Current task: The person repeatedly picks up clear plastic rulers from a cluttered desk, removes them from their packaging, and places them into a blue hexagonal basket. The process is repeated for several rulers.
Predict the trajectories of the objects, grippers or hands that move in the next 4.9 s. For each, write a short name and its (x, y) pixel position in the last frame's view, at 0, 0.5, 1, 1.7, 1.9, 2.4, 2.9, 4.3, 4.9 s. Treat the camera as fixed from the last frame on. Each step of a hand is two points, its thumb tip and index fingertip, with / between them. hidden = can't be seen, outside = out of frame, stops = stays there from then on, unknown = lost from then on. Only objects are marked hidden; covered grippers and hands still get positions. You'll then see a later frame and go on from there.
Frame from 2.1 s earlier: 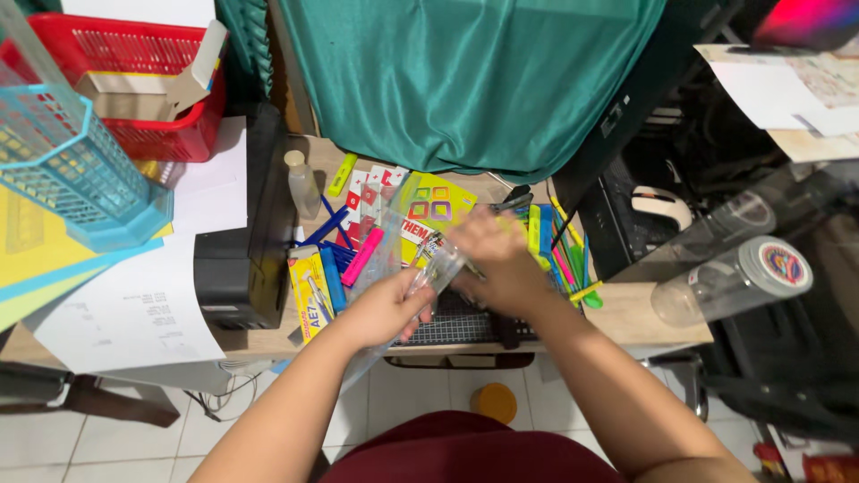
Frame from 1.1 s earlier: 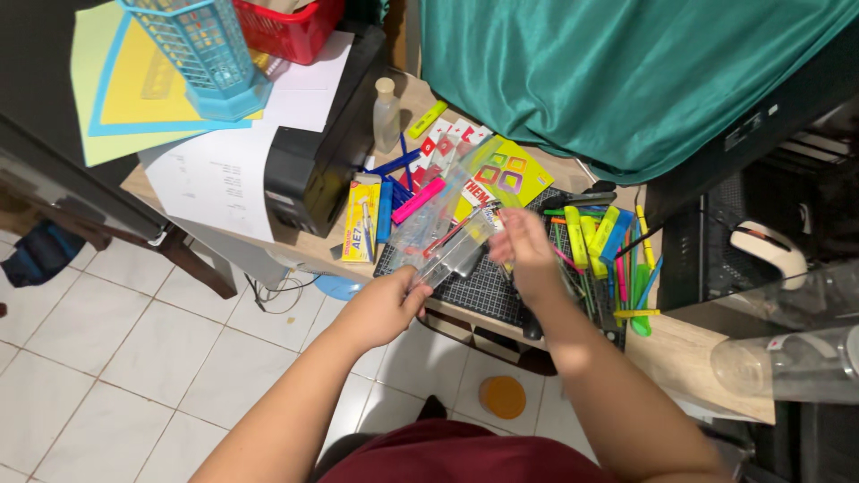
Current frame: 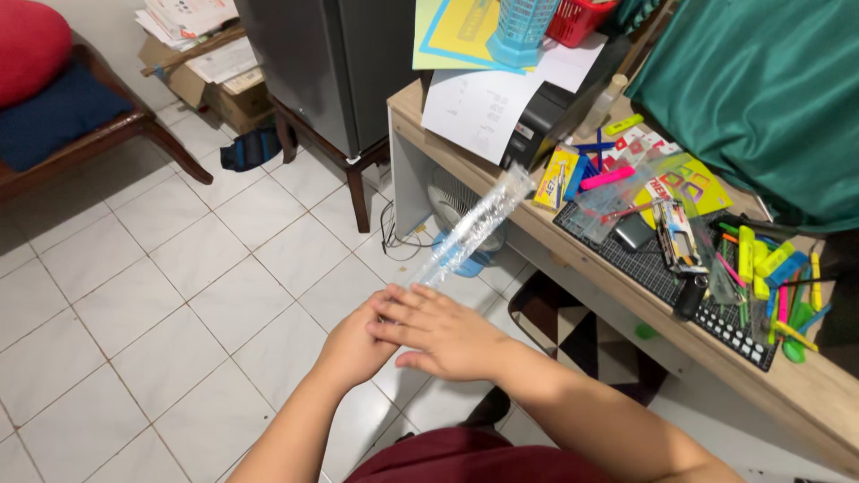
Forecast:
clear plastic ruler with blue print: (467, 235) (483, 254) (566, 243) (661, 211) (667, 206) (647, 190) (594, 172) (612, 165) (632, 178)
left hand: (404, 333)/(398, 299) (418, 339)/(409, 319) (505, 315)/(493, 292) (606, 267)/(591, 248) (602, 255)/(585, 255) (545, 214)/(546, 216) (495, 178)/(494, 184) (550, 202)/(556, 169) (581, 211)/(578, 180)
right hand: (403, 358)/(375, 319) (547, 223)/(587, 192) (518, 324)/(501, 282) (652, 211)/(638, 219) (674, 200)/(664, 204) (668, 180)/(658, 178) (667, 151)/(650, 165) (548, 221)/(552, 174) (595, 223)/(608, 181)

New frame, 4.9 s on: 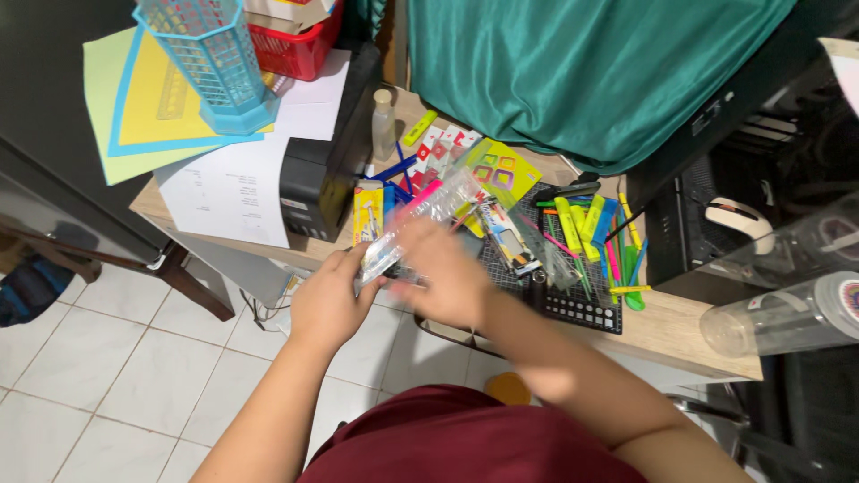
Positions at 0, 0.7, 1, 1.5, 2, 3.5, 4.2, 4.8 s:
clear plastic ruler with blue print: (419, 221) (436, 252) (382, 249) (259, 221) (265, 146) outside outside outside
left hand: (381, 283)/(366, 246) (412, 305)/(391, 270) (361, 309)/(339, 274) (246, 299)/(262, 301) (212, 245)/(228, 252) (185, 74)/outside (181, 79)/(146, 4) (184, 68)/(152, 1)
right hand: (401, 291)/(393, 241) (434, 296)/(422, 245) (408, 246)/(419, 197) (260, 260)/(262, 260) (284, 167)/(280, 169) (203, 14)/(213, 19) (195, 14)/outside (181, 21)/(197, 7)

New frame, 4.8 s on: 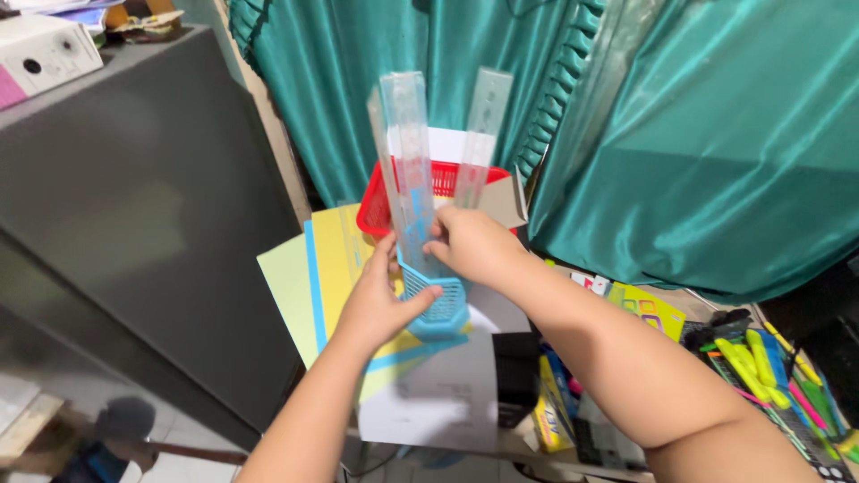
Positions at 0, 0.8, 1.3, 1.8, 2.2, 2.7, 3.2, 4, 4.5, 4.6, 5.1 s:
clear plastic ruler with blue print: (413, 181) (500, 208) hidden hidden hidden hidden hidden hidden hidden hidden hidden
clear plastic ruler with green print: (744, 401) (744, 401) (736, 395) (701, 393) (738, 404) (789, 458) outside outside hidden hidden outside
left hand: (440, 294)/(392, 232) (664, 360)/(628, 324) (677, 378)/(652, 354) (672, 369)/(648, 352) (724, 410)/(694, 397) (804, 462)/(777, 453) outside unknown
right hand: (427, 249)/(440, 235) (774, 323)/(779, 313) (731, 386)/(730, 376) (703, 400)/(702, 384) (740, 404)/(735, 408) (808, 461)/(789, 460) outside outside outside outside outside

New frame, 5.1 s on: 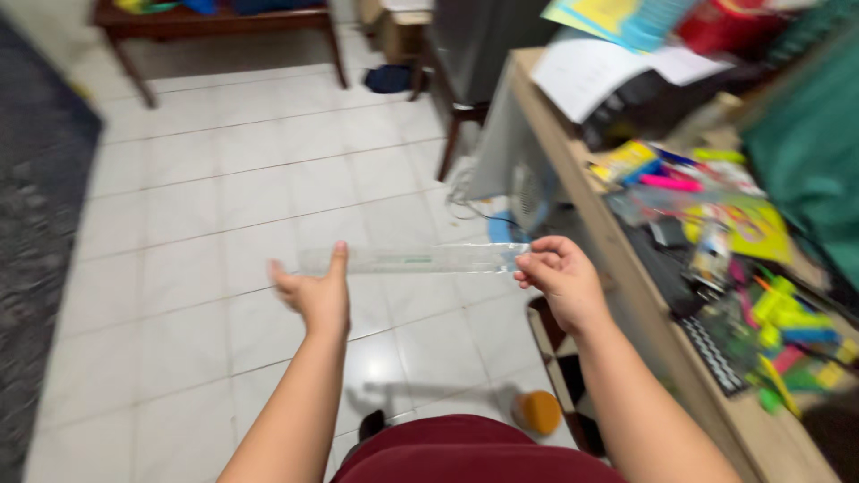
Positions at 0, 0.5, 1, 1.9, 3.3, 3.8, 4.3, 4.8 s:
clear plastic ruler with green print: (413, 259) (504, 333) (543, 363) (372, 458) outside outside outside outside
left hand: (343, 246)/(269, 262) (591, 345)/(596, 294) (638, 381)/(644, 327) (475, 423)/(462, 381) outside outside outside outside
right hand: (527, 260)/(535, 247) (614, 321)/(616, 297) (648, 350)/(645, 323) (480, 383)/(482, 381) (34, 423)/(12, 381) outside outside (53, 272)/(77, 215)

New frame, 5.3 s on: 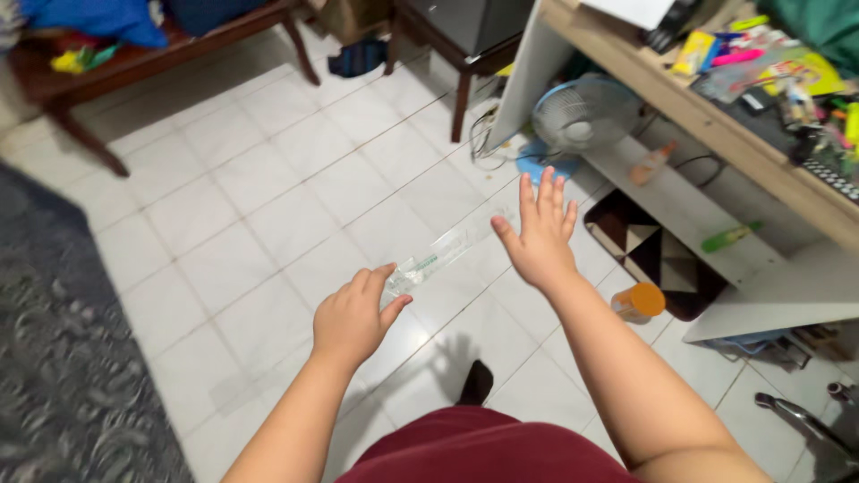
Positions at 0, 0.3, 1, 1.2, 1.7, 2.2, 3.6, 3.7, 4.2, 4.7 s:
clear plastic ruler with green print: (443, 250) (547, 211) (633, 136) (618, 125) (671, 101) (759, 102) (816, 133) (828, 119) (810, 74) (806, 83)
left hand: (410, 301)/(390, 268) (507, 249)/(491, 217) (581, 159)/(577, 136) (580, 136)/(580, 114) (617, 109)/(620, 92) (698, 111)/(704, 90) (790, 139)/(795, 142) (792, 125)/(799, 129) (777, 81)/(786, 81) (794, 83)/(798, 90)
right hand: (489, 225)/(522, 176) (510, 271)/(507, 212) (565, 183)/(580, 139) (592, 156)/(613, 119) (627, 136)/(646, 87) (787, 138)/outside outside outside (786, 89)/(813, 54) outside/(840, 85)

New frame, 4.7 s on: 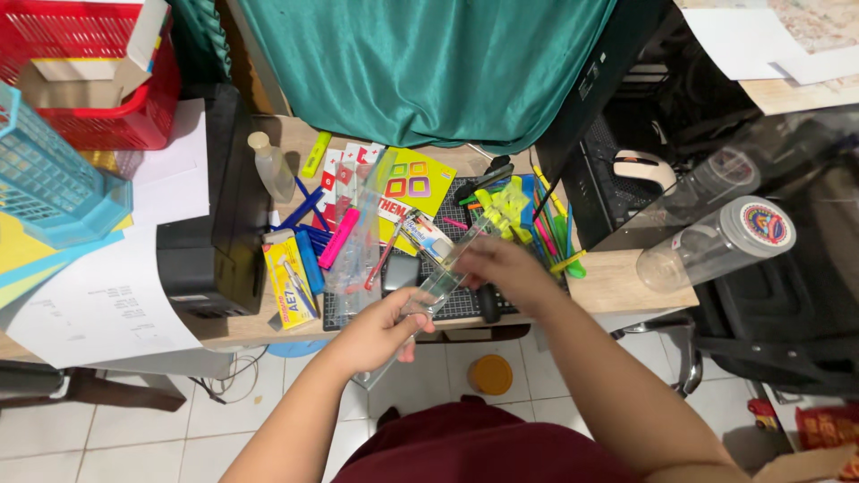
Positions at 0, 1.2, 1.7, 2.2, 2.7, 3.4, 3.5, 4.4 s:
clear plastic ruler with green print: (432, 293) (488, 193) (439, 248) (427, 378) outside outside outside (148, 312)
clear plastic ruler sleeve: hidden (436, 329) (403, 439) outside outside outside outside outside
left hand: (423, 319)/(432, 304) (437, 319)/(446, 321) (400, 417)/(405, 403) outside outside outside outside outside
right hand: (472, 253)/(460, 252) (484, 198)/(485, 193) (451, 237)/(423, 224) (427, 407)/(384, 398) outside outside outside (139, 358)/(136, 362)

